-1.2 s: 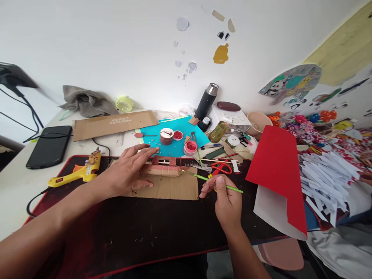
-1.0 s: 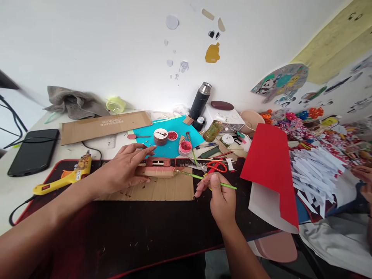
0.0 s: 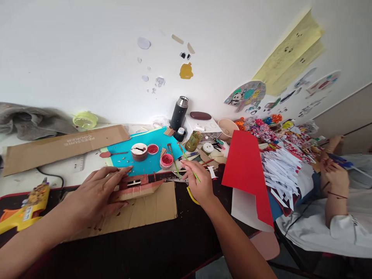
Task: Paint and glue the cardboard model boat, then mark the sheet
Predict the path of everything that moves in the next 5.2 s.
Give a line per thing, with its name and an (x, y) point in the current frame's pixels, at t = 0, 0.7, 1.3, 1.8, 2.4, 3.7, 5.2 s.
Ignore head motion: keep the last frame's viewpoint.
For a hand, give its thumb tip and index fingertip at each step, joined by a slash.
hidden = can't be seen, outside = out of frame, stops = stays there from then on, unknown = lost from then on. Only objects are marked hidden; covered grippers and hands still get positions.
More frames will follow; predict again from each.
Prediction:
green paintbrush: (189, 165) (198, 140) stops
green paintbrush with red stains: (174, 161) (174, 161) (174, 161) (174, 161) (173, 160) (102, 195) (166, 152)
left hand: (125, 195)/(131, 168) (124, 192)/(130, 167) (124, 193)/(130, 167) (125, 193)/(130, 168) (125, 193)/(132, 169) (115, 188)/(119, 184) (95, 183)/(105, 201)
right hand: (188, 166)/(179, 163) (195, 142)/(192, 135) (202, 149)/(202, 139) (181, 168)/(182, 169) (178, 167)/(178, 170) (140, 204)/(144, 204) (181, 142)/(173, 152)

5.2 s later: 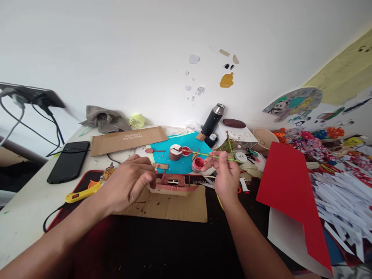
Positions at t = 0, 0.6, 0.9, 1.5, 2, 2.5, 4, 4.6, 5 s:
green paintbrush with red stains: (213, 157) (200, 147) (195, 148) (200, 146) (204, 149) (205, 150) (220, 195) stops
left hand: (156, 173)/(155, 189) (157, 198)/(170, 167) (156, 196)/(172, 171) (156, 193)/(172, 170) (158, 191)/(173, 171) (161, 188)/(169, 171) (166, 186)/(169, 171) stops
right hand: (224, 149)/(211, 156) (202, 139)/(195, 149) (192, 140)/(189, 152) (199, 139)/(194, 149) (209, 140)/(201, 148) (211, 141)/(203, 150) (229, 191)/(216, 195) stops

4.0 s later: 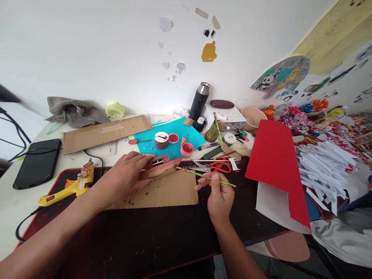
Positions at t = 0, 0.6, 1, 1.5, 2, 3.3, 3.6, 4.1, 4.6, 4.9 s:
green paintbrush with red stains: (206, 177) (208, 176) (206, 175) (207, 174) (209, 173) (209, 173) (209, 172) (208, 181) (190, 187) (204, 182)
right hand: (215, 172)/(204, 177) (217, 171)/(206, 177) (216, 170)/(204, 176) (216, 169)/(205, 174) (217, 168)/(207, 174) (218, 169)/(207, 174) (217, 168)/(207, 174) (218, 177)/(206, 181) (198, 186)/(187, 189) (212, 179)/(201, 183)

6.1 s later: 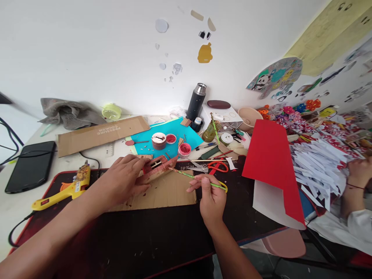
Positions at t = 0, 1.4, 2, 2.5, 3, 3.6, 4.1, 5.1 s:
green paintbrush with red stains: (196, 178) (200, 176) (205, 177) (207, 176) (205, 174) (203, 176) (194, 186) (191, 187)
right hand: (206, 175)/(195, 179) (209, 172)/(198, 176) (214, 173)/(203, 178) (215, 171)/(204, 176) (211, 170)/(201, 175) (212, 171)/(202, 176) (202, 183)/(191, 188) (200, 183)/(190, 188)

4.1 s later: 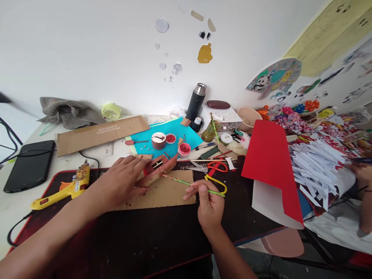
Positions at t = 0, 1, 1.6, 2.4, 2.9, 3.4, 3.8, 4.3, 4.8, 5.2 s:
green paintbrush with red stains: (194, 185) (191, 187) (187, 186) (192, 183) (192, 182) (194, 183) (194, 183) (201, 178) (197, 179) (196, 184)
right hand: (201, 183)/(190, 187) (199, 182)/(189, 187) (197, 181)/(186, 187) (201, 178)/(191, 183) (200, 178)/(190, 183) (201, 179)/(190, 184) (202, 179)/(192, 184) (207, 175)/(197, 179) (205, 175)/(194, 180) (205, 181)/(194, 186)

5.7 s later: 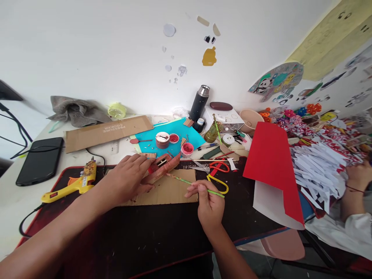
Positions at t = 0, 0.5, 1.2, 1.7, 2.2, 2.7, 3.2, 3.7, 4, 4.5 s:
green paintbrush with red stains: (195, 185) (196, 184) (191, 184) (195, 185) (203, 179) (186, 193) (190, 190) (195, 186) (192, 187) (195, 187)
right hand: (201, 182)/(190, 187) (201, 182)/(191, 186) (199, 181)/(189, 186) (202, 182)/(192, 187) (210, 176)/(200, 181) (195, 190)/(185, 194) (197, 187)/(187, 192) (201, 183)/(190, 188) stops

